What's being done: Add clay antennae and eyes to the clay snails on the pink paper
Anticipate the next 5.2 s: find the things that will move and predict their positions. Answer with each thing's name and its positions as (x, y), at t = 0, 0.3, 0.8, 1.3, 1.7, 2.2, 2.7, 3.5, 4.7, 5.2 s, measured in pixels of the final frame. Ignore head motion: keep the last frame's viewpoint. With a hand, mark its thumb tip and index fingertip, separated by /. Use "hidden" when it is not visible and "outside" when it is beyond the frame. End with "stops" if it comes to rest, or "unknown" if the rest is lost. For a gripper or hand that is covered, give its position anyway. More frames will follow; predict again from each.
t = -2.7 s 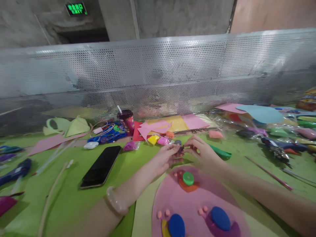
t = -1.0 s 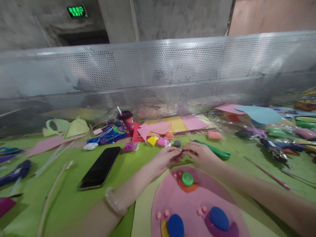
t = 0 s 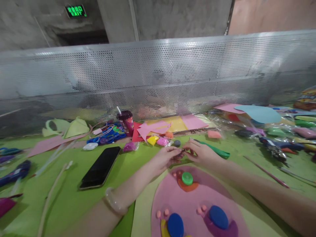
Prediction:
right hand: (186, 152)/(183, 151) (186, 151)/(181, 150) (186, 150)/(184, 151) (186, 150)/(183, 151) (186, 149)/(182, 151) (187, 146)/(183, 150) (183, 166)/(184, 168) (193, 180)/(195, 185) (202, 202)/(201, 207) (199, 190)/(196, 193)

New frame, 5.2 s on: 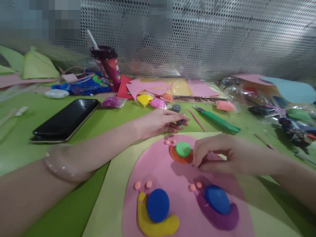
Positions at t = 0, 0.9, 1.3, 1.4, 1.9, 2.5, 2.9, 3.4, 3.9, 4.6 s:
left hand: (185, 116)/(188, 120) (187, 121)/(185, 125) (193, 118)/(198, 122) (199, 118)/(198, 125) (204, 116)/(195, 121) (186, 102)/(180, 108) (193, 109)/(187, 115) (208, 121)/(199, 126) (212, 112)/(194, 124) (173, 118)/(173, 120)
right hand: (202, 168)/(196, 170) (202, 174)/(198, 176) (209, 125)/(206, 130) (210, 123)/(207, 129) (211, 118)/(200, 116) (209, 140)/(208, 149) (207, 135)/(208, 141) (214, 115)/(208, 121) (207, 118)/(199, 120) (196, 124)/(189, 125)

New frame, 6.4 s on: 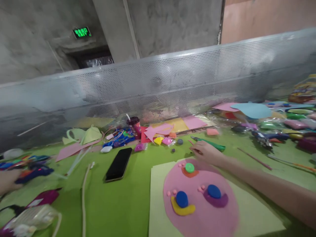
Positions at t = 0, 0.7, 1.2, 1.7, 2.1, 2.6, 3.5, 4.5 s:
blue hot glue gun: hidden (130, 72) (223, 112) (194, 132) (196, 147) (194, 152) (192, 154) (193, 155)
right hand: (194, 149)/(190, 151) (196, 147)/(187, 146) (204, 124)/(199, 125) (201, 146)/(197, 145) (203, 156)/(202, 160) (198, 161)/(201, 165) (195, 164)/(197, 164) (196, 165)/(197, 166)

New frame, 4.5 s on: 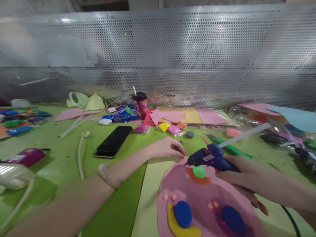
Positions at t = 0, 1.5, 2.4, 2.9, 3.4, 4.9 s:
blue hot glue gun: (210, 158) (217, 135) (231, 138) (231, 137) stops
tiny pink clay eye ball: (185, 159) (184, 157) (186, 162) (186, 164) (186, 164) (187, 167)
left hand: (184, 158)/(185, 156) (185, 158)/(186, 156) (186, 163)/(186, 162) (186, 165)/(188, 163) (185, 163)/(186, 161) (193, 164)/(184, 161)
right hand: (214, 174)/(210, 172) (224, 155)/(238, 156) (250, 157)/(240, 160) (249, 158)/(240, 160) (248, 157)/(240, 158) (250, 155)/(240, 158)

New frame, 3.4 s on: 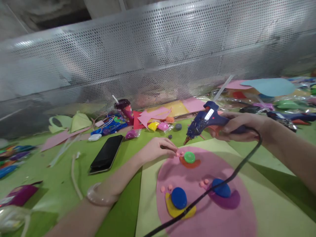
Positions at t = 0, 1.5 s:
left hand: (176, 153)/(177, 151) (183, 152)/(176, 152)

